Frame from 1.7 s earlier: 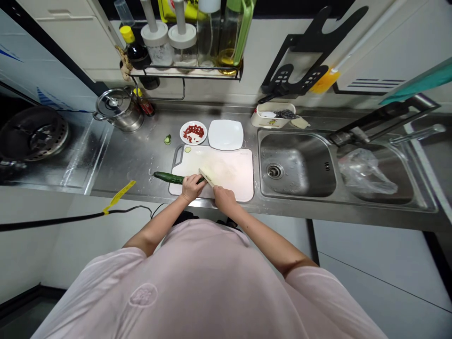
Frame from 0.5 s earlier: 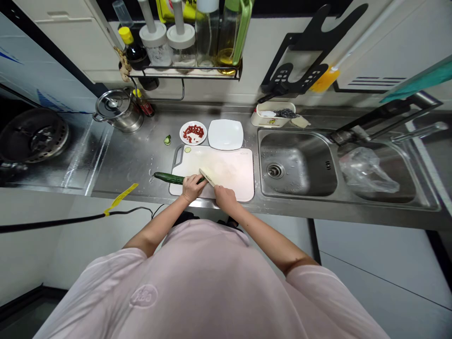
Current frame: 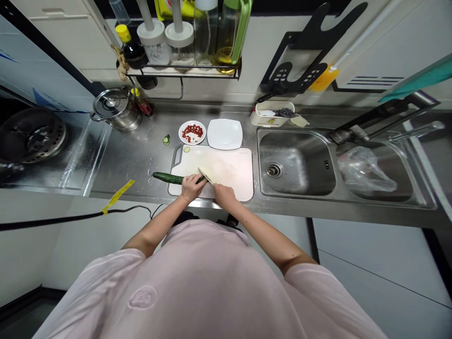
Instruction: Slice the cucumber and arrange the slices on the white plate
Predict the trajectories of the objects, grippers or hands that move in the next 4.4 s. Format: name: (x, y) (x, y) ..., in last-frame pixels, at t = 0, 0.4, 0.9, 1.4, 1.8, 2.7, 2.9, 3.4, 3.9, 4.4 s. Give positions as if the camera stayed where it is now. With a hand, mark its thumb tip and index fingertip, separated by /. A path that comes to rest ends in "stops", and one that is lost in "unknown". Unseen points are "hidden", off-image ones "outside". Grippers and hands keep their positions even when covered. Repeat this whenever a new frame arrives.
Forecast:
kitchen knife: (208, 180) (208, 180) (211, 177) (208, 176) (208, 176) (223, 176) (225, 177) (225, 177) (227, 179) (232, 177)
thin cucumber slice: hidden hidden hidden (208, 176) (208, 176) (213, 171) (214, 170) (214, 171) (189, 153) (187, 151)
left hand: (204, 184)/(208, 180) (204, 183)/(207, 180) (204, 183)/(207, 180) (204, 182)/(206, 179) (203, 181)/(205, 178) (199, 176)/(200, 176) (191, 164)/(194, 161) (213, 173)/(212, 170) (189, 155)/(188, 153) (185, 152)/(185, 148)
right hand: (218, 191)/(215, 190) (220, 190)/(216, 189) (220, 185)/(218, 185) (218, 186)/(215, 185) (220, 187)/(216, 186) (232, 179)/(227, 171) (234, 180)/(229, 170) (233, 180)/(227, 172) (237, 183)/(233, 176) (241, 183)/(238, 176)

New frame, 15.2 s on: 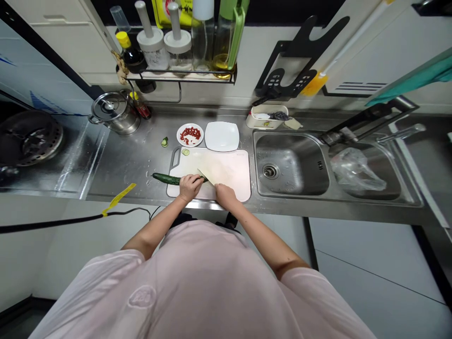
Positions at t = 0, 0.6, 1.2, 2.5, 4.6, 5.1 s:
kitchen knife: (208, 181) (209, 179) (206, 175) (217, 187) (224, 184) (225, 183)
thin cucumber slice: hidden (206, 175) (206, 175) (206, 175) (187, 152) (187, 153)
left hand: (202, 183)/(204, 181) (202, 179)/(199, 175) (202, 177)/(201, 176) (201, 177)/(201, 176) (189, 154)/(185, 150) (189, 156)/(186, 152)
right hand: (219, 191)/(216, 191) (219, 189)/(215, 189) (216, 186)/(212, 186) (226, 196)/(224, 196) (234, 188)/(228, 179) (235, 187)/(230, 179)

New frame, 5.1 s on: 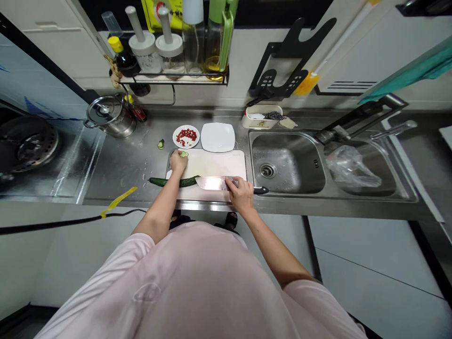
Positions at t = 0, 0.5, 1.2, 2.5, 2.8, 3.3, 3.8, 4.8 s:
kitchen knife: (221, 184) (224, 182) (212, 181) (208, 184) (208, 183) (206, 183) stops
left hand: (185, 158)/(182, 154) (184, 159)/(181, 156) (199, 179)/(199, 178) (198, 182)/(199, 181) stops
right hand: (232, 187)/(226, 179) (234, 186)/(229, 177) (219, 190)/(219, 191) (221, 193)/(218, 194) (217, 195)/(216, 193) stops

